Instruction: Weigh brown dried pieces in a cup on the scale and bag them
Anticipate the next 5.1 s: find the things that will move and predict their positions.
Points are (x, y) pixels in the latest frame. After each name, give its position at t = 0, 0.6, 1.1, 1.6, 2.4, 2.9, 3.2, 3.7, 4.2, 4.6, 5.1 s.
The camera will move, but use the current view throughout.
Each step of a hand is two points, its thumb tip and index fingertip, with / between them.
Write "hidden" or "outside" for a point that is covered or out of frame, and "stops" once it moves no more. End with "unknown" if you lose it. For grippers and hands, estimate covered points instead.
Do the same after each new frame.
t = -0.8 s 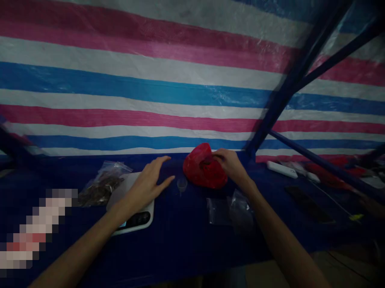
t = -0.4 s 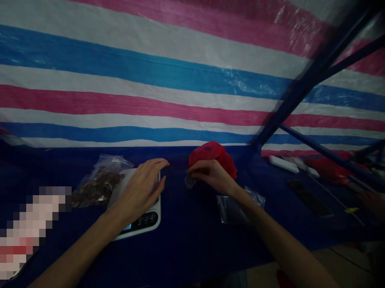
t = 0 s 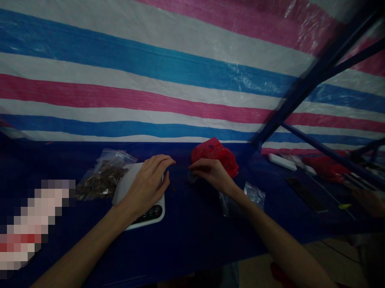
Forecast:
left hand: (168, 172)/(176, 163) (168, 175)/(176, 172) (175, 185)/(175, 188) (172, 193)/(173, 193) (169, 187)/(170, 192) (186, 186)/(187, 186) (200, 179)/(201, 183) (204, 179)/(203, 182) (202, 177)/(203, 177) (202, 181)/(200, 181) (199, 182)/(201, 163)
right hand: (193, 173)/(188, 170) (196, 171)/(189, 168) (212, 171)/(204, 173) (218, 177)/(220, 182) (213, 187)/(219, 179) (208, 178)/(207, 176) (209, 175)/(210, 175) (207, 174)/(208, 173) (212, 171)/(215, 177) (214, 189)/(215, 185) (196, 176)/(194, 174)

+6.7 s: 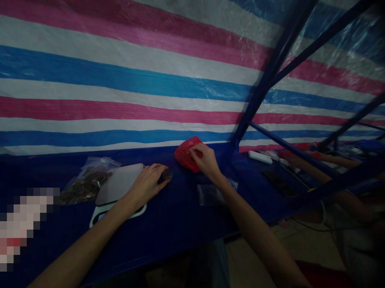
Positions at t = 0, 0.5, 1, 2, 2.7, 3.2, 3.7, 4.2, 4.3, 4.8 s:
left hand: (169, 179)/(168, 172) (169, 179)/(171, 168) (171, 180)/(172, 166) (169, 178)/(172, 166) (170, 178)/(173, 167) (170, 177)/(171, 159) (168, 181)/(171, 161) (168, 182)/(171, 163) (168, 181)/(169, 163) (168, 179)/(165, 161)
right hand: (190, 152)/(188, 154) (201, 153)/(197, 155) (192, 158)/(194, 156) (196, 154)/(196, 150) (208, 149)/(213, 142) (199, 151)/(194, 152) (202, 153)/(195, 152) (202, 148)/(196, 149) (201, 143)/(197, 144) (165, 173)/(162, 171)

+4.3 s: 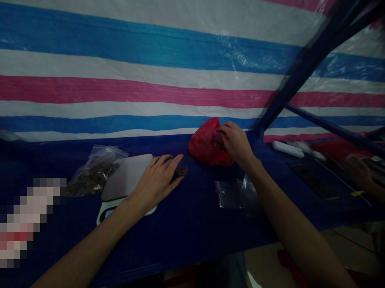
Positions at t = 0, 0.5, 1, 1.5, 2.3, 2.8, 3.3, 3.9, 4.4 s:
left hand: (182, 176)/(182, 155) (182, 173)/(177, 152) (180, 174)/(181, 160) (183, 176)/(183, 163) (183, 175)/(181, 160) (181, 177)/(176, 168) (182, 175)/(180, 165) (184, 176)/(185, 171) (183, 176)/(179, 156)
right hand: (221, 131)/(215, 133) (178, 167)/(174, 165) (220, 140)/(215, 143) (217, 144)/(211, 141) (209, 137)/(206, 140) (180, 172)/(175, 171) (212, 137)/(208, 139) (216, 138)/(212, 139) (186, 171)/(181, 168)

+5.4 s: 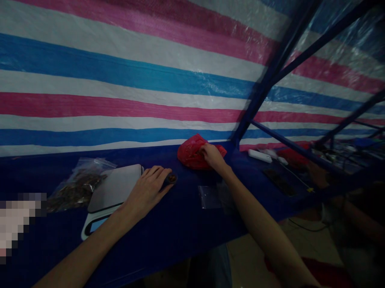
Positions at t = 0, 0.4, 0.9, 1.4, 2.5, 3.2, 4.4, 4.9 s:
left hand: (171, 183)/(171, 172) (171, 182)/(170, 170) (170, 181)/(169, 166) (170, 183)/(169, 167) (173, 186)/(178, 175) (176, 184)/(179, 167) (154, 178)/(171, 171) (104, 172)/(115, 175)
right hand: (204, 151)/(200, 153) (207, 156)/(201, 158) (176, 165)/(171, 167) (171, 175)/(168, 175) (191, 162)/(186, 166) (192, 151)/(189, 155) (199, 155)/(191, 156) (178, 185)/(173, 170)

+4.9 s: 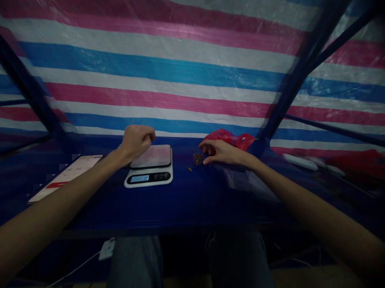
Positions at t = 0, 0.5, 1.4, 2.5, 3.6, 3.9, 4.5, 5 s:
small clear plastic cup: (197, 159) hidden hidden (197, 160) (157, 151) stops
left hand: (146, 137)/(153, 143) (146, 143)/(152, 148) (146, 144)/(153, 147) (148, 136)/(154, 134) (139, 132)/(142, 133) (139, 141)/(143, 141) (130, 130)/(135, 129) (139, 131)/(147, 129)
right hand: (203, 163)/(199, 150) (188, 169)/(189, 169) (183, 175)/(183, 186) (197, 166)/(196, 146) (160, 150)/(161, 132) (178, 144)/(179, 132) (179, 149)/(174, 137) (188, 152)/(179, 151)

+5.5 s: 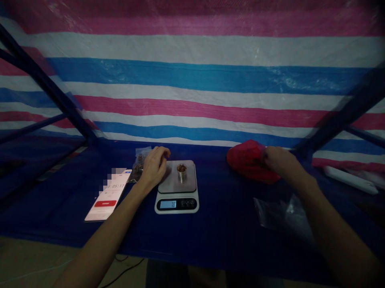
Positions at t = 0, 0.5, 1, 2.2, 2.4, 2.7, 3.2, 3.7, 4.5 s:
small clear plastic cup: (182, 173) (182, 173) (179, 164) (180, 162) (180, 162) (181, 169) (181, 173) stops
left hand: (163, 157)/(169, 156) (178, 164)/(185, 159) (182, 167)/(185, 159) (184, 164)/(185, 157) (184, 165)/(185, 158) (184, 172)/(188, 162) (156, 147)/(163, 161) (161, 151)/(163, 167) (167, 156)/(166, 170)
right hand: (268, 157)/(266, 162) (250, 162)/(242, 160) (238, 173)/(233, 179) (210, 214)/(206, 219) (210, 214)/(206, 220) (219, 201)/(213, 209) (257, 166)/(253, 171) (253, 164)/(248, 168) (268, 202)/(246, 193)

